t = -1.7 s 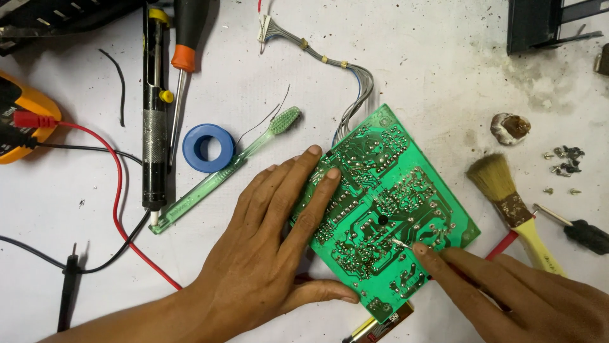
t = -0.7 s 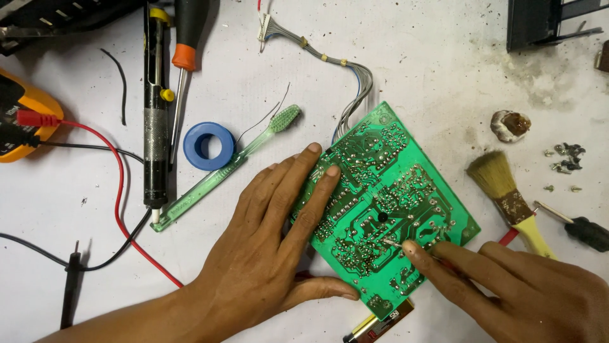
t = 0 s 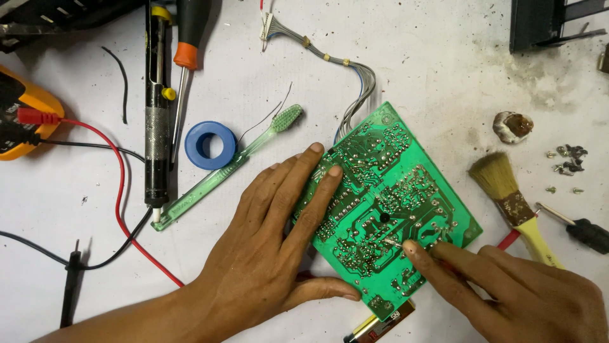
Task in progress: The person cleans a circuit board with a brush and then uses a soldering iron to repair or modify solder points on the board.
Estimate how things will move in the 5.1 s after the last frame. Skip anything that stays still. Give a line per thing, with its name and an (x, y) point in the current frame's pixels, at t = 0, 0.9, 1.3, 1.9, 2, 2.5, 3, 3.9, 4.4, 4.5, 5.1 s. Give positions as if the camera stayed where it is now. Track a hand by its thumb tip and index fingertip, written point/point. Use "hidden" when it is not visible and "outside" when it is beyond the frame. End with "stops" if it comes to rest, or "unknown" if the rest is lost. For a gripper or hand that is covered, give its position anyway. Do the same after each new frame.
clear-handled screwdriver with red collar: (460, 276) (477, 275) (468, 279) (440, 306) (436, 304) (440, 306) (478, 284) (471, 250) stops
right hand: (437, 338)/(414, 246) (476, 269)/(427, 251) (460, 316)/(423, 258) (438, 288)/(410, 258) (435, 286)/(408, 256) (438, 312)/(412, 255) (479, 299)/(442, 263) (481, 291)/(426, 239) (481, 261)/(419, 236) (478, 267)/(417, 236) (473, 265)/(412, 236)

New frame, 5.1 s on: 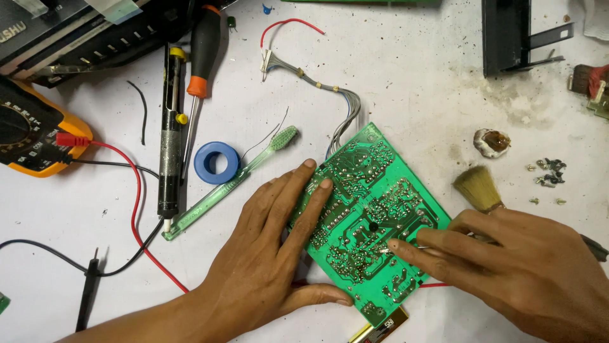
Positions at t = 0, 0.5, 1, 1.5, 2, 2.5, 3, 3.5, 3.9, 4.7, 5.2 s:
green circuit board with ribbon cable: (373, 221) (372, 224) (377, 230) (377, 236) (379, 241) (377, 236) stops
clear-handled screwdriver with red collar: (451, 255) (472, 283) (526, 328) (513, 304) (483, 312) (484, 309) (479, 301) (484, 298) (486, 274) (492, 280) (490, 283)
left hand: (355, 305)/(327, 186) (352, 308)/(324, 187) (349, 303)/(324, 196) (361, 313)/(319, 213) (352, 313)/(324, 193) stops
right hand: (451, 268)/(395, 242) (469, 291)/(440, 268) (504, 315)/(496, 287) (454, 294)/(440, 281) (419, 301)/(421, 288) (414, 288)/(416, 278) (413, 277)/(413, 272) (414, 276)/(412, 263) (414, 264)/(410, 262) (423, 269)/(421, 266) (420, 267)/(420, 266)

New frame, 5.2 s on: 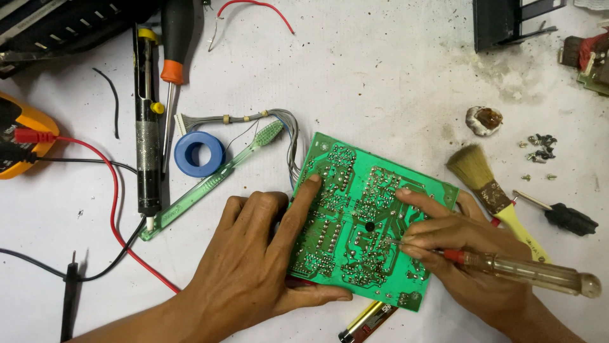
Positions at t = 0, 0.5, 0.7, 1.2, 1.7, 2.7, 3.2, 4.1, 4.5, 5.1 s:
clear-handled screwdriver with red collar: (488, 264) (486, 259) (488, 257) (489, 261) (485, 273) (487, 273) (487, 274) (486, 280) (488, 281) (490, 272)
right hand: (417, 252)/(417, 250) (411, 251)/(411, 249) (413, 248)/(412, 241) (416, 251)/(414, 245) (406, 254)/(398, 249) (407, 258)/(401, 260) (415, 261)/(408, 255) (411, 263)/(399, 268) (412, 260)/(407, 257) (413, 259)/(414, 249)

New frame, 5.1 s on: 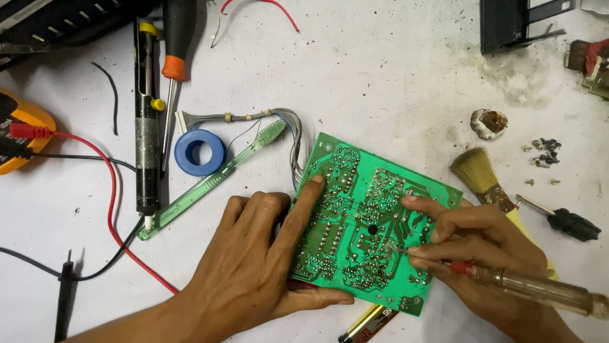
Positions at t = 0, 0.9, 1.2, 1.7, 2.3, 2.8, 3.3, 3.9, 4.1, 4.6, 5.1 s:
clear-handled screwdriver with red collar: (495, 276) (494, 276) (491, 277) (484, 286) (486, 283) (483, 289) (484, 280) (483, 276) (478, 284) stops
right hand: (417, 262)/(417, 251) (418, 260)/(417, 252) (416, 260)/(416, 252) (411, 269)/(407, 260) (412, 266)/(413, 256) (409, 269)/(410, 253) (410, 258)/(414, 249) (408, 256)/(410, 244) (401, 254)/(405, 252) (414, 262)/(406, 237) (406, 255)/(410, 253)

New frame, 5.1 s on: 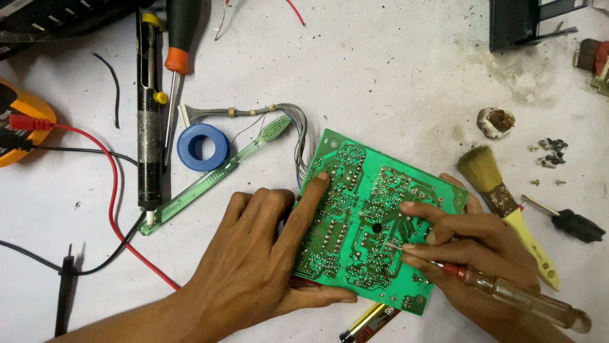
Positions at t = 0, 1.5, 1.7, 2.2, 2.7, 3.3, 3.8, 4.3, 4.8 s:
green circuit board with ribbon cable: (377, 222) (376, 222) (377, 222) (377, 221) (371, 215) stops
clear-handled screwdriver with red collar: (482, 281) (487, 283) (488, 282) (502, 276) (501, 245) (485, 224) (485, 233) (489, 238) (489, 243)
left hand: (359, 298)/(323, 178) (357, 299)/(323, 179) (356, 297)/(323, 178) (357, 300)/(322, 177) (314, 262)/(315, 155) (315, 254)/(319, 156) stops
right hand: (411, 255)/(415, 252) (414, 257)/(418, 257) (413, 256)/(421, 259) (424, 256)/(428, 249) (424, 247)/(415, 242) (412, 240)/(405, 234) (423, 237)/(405, 238) (417, 239)/(412, 233) (416, 243)/(412, 228)

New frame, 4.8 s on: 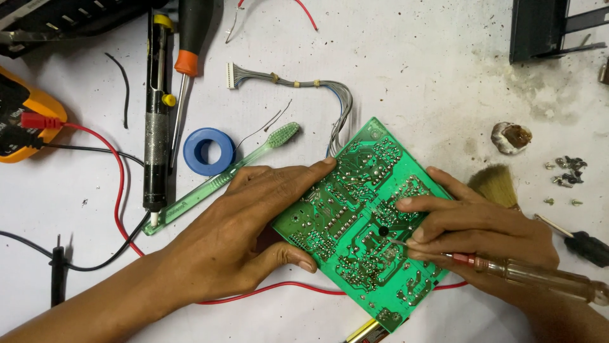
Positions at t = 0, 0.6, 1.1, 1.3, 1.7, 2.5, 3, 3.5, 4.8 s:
clear-handled screwdriver with red collar: (497, 268) (493, 273) (489, 267) (488, 264) (491, 265) (492, 263) (494, 274) (484, 290) (480, 295)
right hand: (420, 260)/(416, 246) (424, 263)/(421, 254) (422, 256)/(418, 252) (412, 258)/(414, 251) (417, 256)/(419, 248) (417, 255)/(418, 245) (419, 264)/(419, 255) (409, 265)/(413, 256) (423, 267)/(402, 257)

